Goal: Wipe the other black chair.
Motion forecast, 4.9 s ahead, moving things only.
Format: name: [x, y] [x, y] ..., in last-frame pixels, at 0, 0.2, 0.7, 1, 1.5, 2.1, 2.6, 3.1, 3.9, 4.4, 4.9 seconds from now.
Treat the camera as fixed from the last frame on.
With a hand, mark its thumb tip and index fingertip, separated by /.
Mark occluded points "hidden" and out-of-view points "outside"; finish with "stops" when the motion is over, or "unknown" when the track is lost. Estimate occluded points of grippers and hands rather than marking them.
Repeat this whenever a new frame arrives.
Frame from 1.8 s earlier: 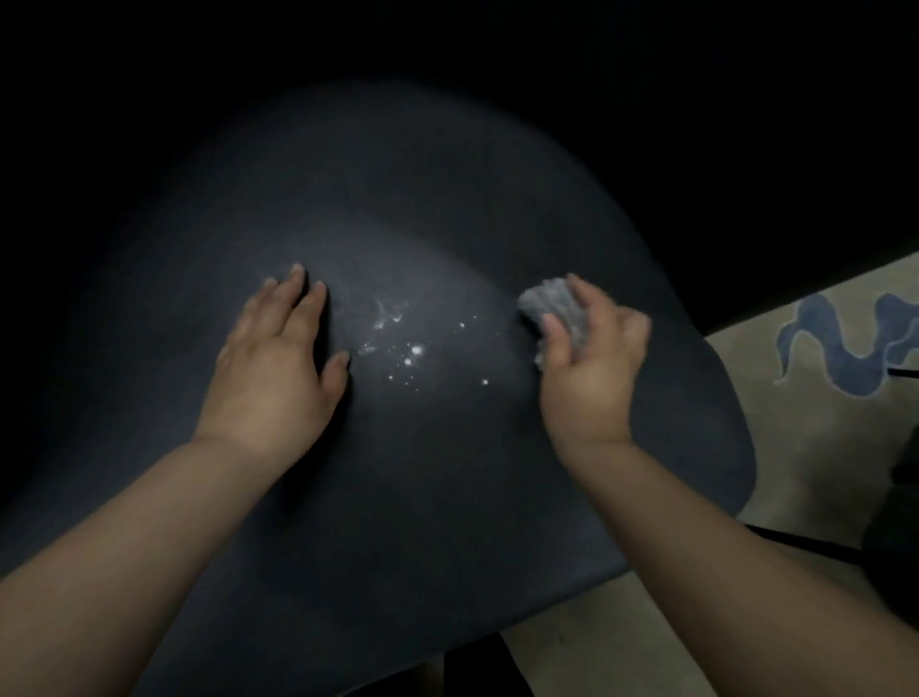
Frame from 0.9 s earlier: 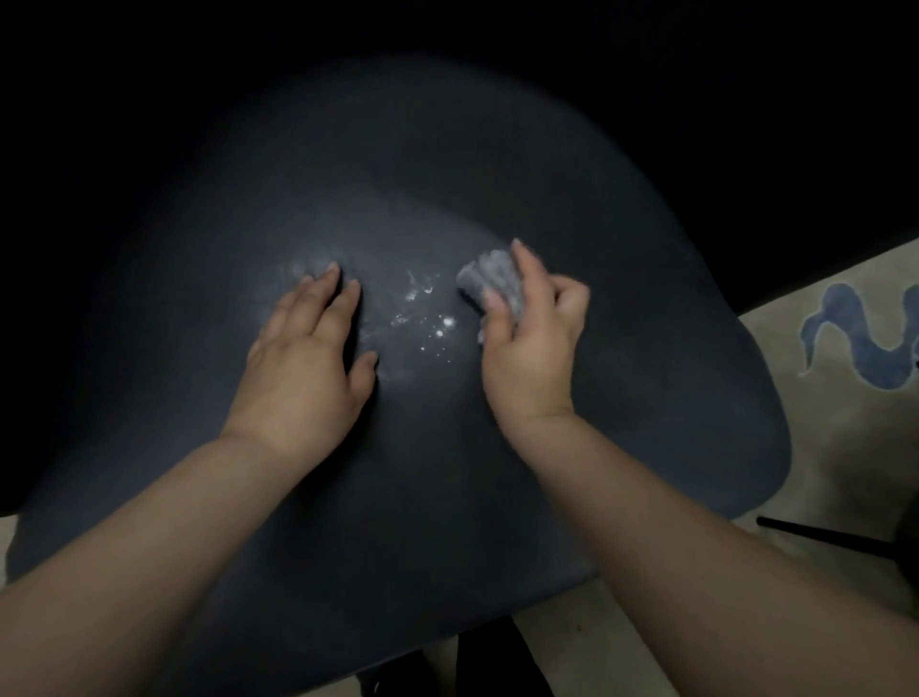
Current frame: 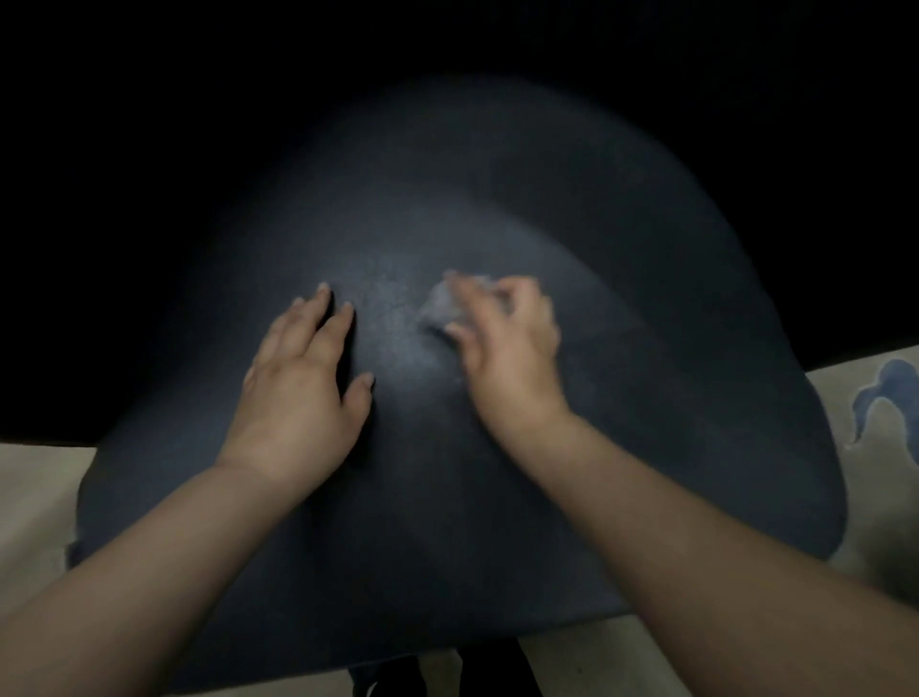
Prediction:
crumpled grey cloth: [449, 303] [482, 298] [392, 358] [533, 310] [441, 323] [245, 417] [442, 332] hidden hidden hidden hidden
left hand: [368, 373]/[343, 300] [335, 387]/[306, 310] [319, 423]/[287, 338] [305, 440]/[268, 350] [285, 506]/[241, 394] [268, 532]/[194, 423] [153, 529]/[91, 414] unknown
right hand: [463, 319]/[463, 269] [478, 320]/[494, 268] [394, 383]/[393, 325] [531, 329]/[545, 275] [443, 343]/[445, 288] [249, 432]/[222, 390] [446, 352]/[442, 286] unknown

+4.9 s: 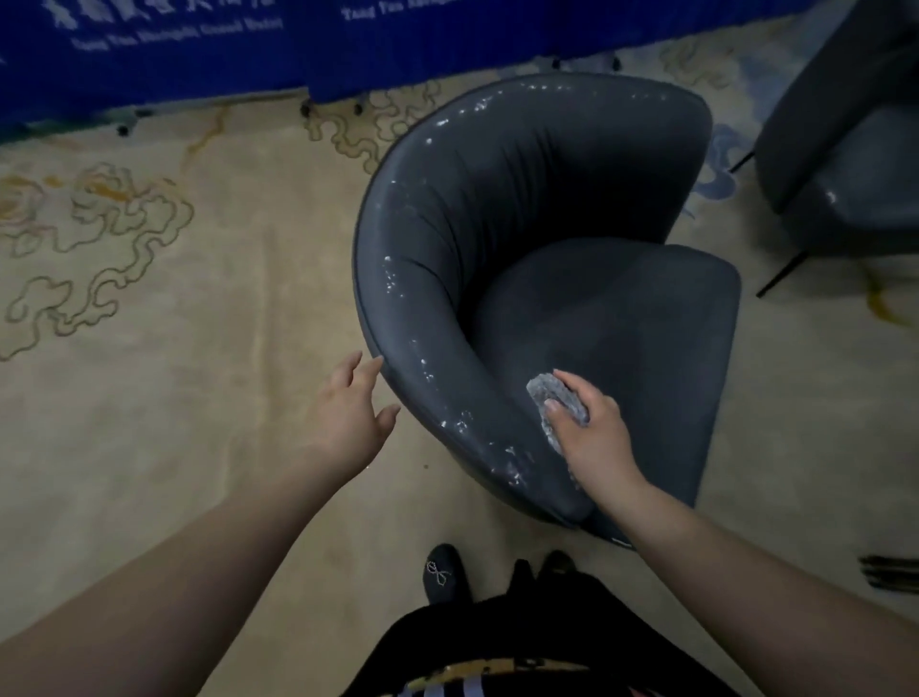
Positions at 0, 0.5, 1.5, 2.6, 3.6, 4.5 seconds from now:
crumpled grey cloth: [556, 401] [542, 434] [473, 407] [451, 373] [460, 392] [465, 338]
left hand: [394, 401]/[375, 352] [387, 384]/[379, 336] [377, 395]/[390, 345] [354, 351]/[385, 322] [346, 328]/[378, 302] [351, 254]/[377, 226]
right hand: [551, 401]/[555, 371] [543, 439]/[559, 418] [464, 416]/[498, 394] [445, 383]/[475, 371] [446, 400]/[473, 386] [457, 336]/[488, 334]

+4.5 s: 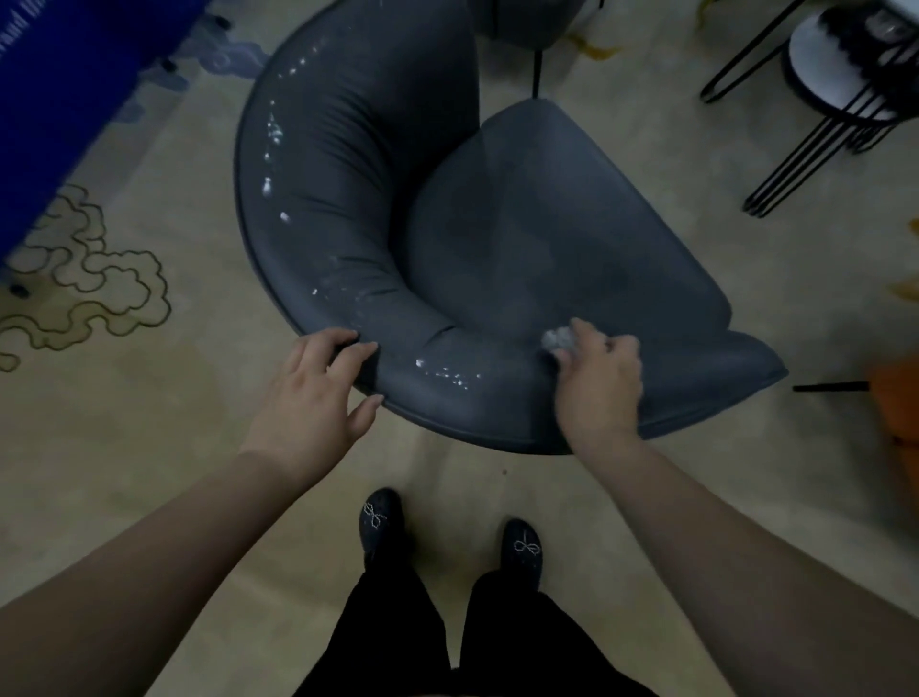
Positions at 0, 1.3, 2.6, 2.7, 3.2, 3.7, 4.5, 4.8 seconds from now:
crumpled grey cloth: [561, 341] [392, 310] [351, 273] [367, 289] [344, 257] [354, 203] [370, 226] [297, 202]
left hand: [372, 402]/[362, 348] [291, 295]/[271, 231] [242, 290]/[273, 247] [242, 290]/[272, 246] [246, 284]/[275, 247] [247, 283]/[277, 246] [279, 257]/[232, 207] [302, 249]/[239, 227]
right hand: [557, 348]/[573, 317] [383, 324]/[402, 287] [338, 273]/[354, 255] [360, 282]/[370, 276] [331, 243]/[348, 247] [339, 194]/[361, 203] [353, 237]/[373, 207] [294, 222]/[287, 171]

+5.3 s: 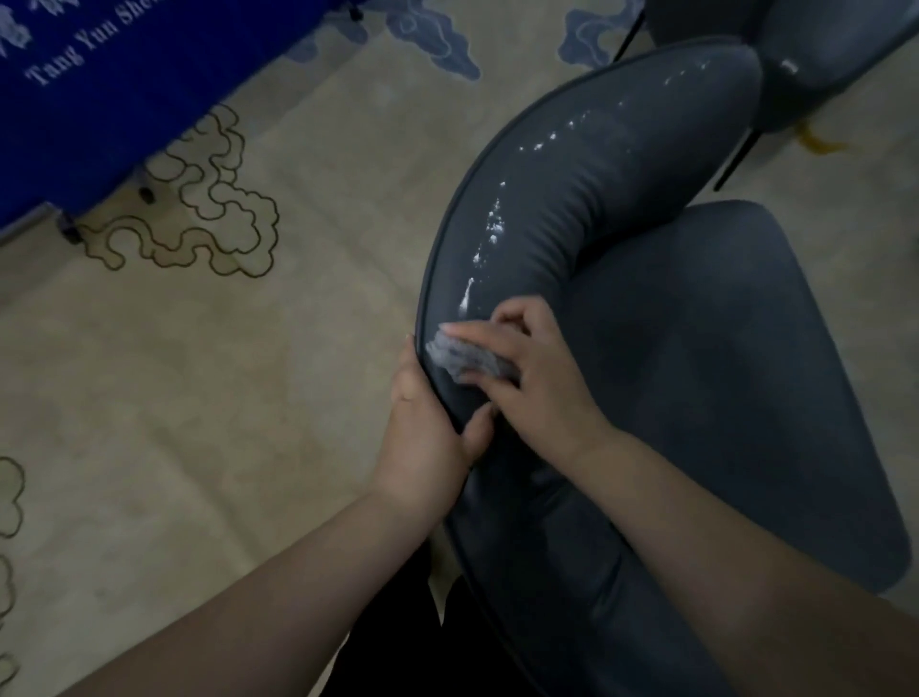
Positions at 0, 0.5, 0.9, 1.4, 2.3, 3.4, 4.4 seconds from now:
crumpled grey cloth: [467, 358] [474, 269] [514, 196] [488, 186] [499, 188] [553, 197] [675, 145]
left hand: [489, 407]/[419, 329] [505, 361]/[432, 295] [518, 284]/[433, 227] [516, 276]/[433, 221] [516, 278]/[430, 227] [516, 282]/[436, 231] [605, 162]/[568, 98]
right hand: [464, 370]/[451, 319] [484, 284]/[471, 236] [505, 220]/[513, 162] [488, 199]/[488, 158] [483, 193]/[501, 181] [540, 206]/[554, 186] [688, 120]/[699, 114]

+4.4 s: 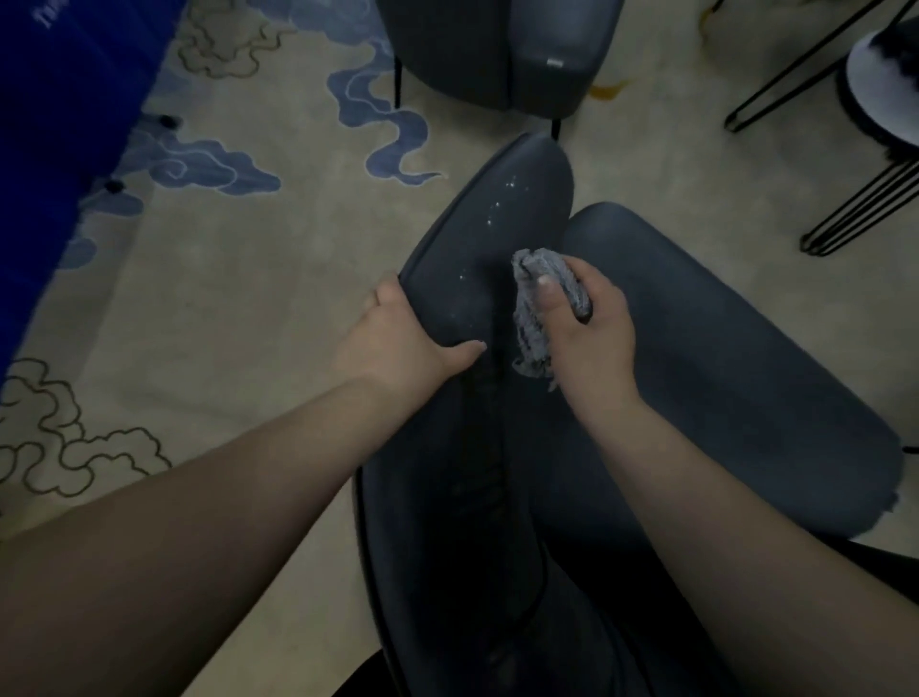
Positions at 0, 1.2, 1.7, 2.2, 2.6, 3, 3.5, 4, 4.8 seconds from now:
crumpled grey cloth: [541, 302] [533, 288] [506, 204] [490, 203] [557, 157] [532, 231] [525, 292] [514, 330] [503, 424]
left hand: [482, 342]/[401, 284] [480, 336]/[395, 266] [513, 268]/[448, 232] [507, 266]/[442, 222] [511, 261]/[439, 211] [512, 258]/[440, 210] [508, 250]/[438, 211] [491, 227]/[433, 216] [493, 228]/[430, 223]
right hand: [541, 277]/[545, 259] [534, 280]/[539, 248] [499, 203]/[512, 158] [475, 204]/[483, 170] [545, 150]/[548, 144] [523, 231]/[534, 197] [514, 296]/[531, 256] [503, 333]/[516, 294] [499, 424]/[500, 393]

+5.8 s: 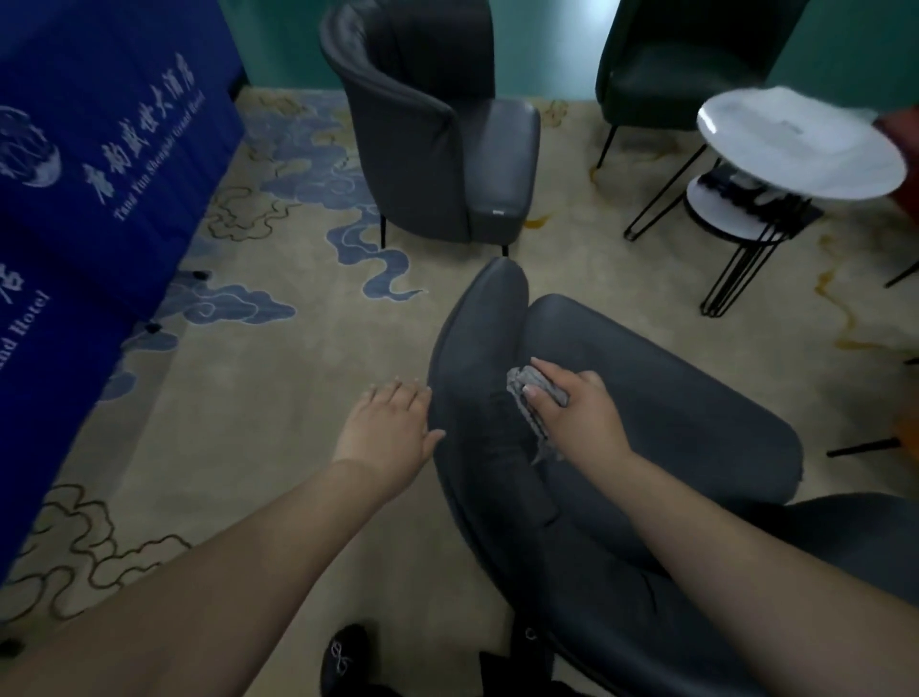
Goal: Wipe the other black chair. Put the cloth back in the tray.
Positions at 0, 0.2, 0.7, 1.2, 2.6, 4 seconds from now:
crumpled grey cloth: [533, 395] [441, 384] [335, 356] [384, 238] [515, 93] [767, 63]
left hand: [443, 422]/[428, 377] [340, 424]/[333, 374] [211, 375]/[214, 332] [277, 251]/[278, 223] [438, 80]/[449, 67] [708, 43]/[719, 36]
right hand: [529, 386]/[535, 357] [436, 371]/[446, 341] [326, 337]/[346, 308] [378, 220]/[397, 204] [517, 78]/[535, 77] [777, 51]/[795, 53]

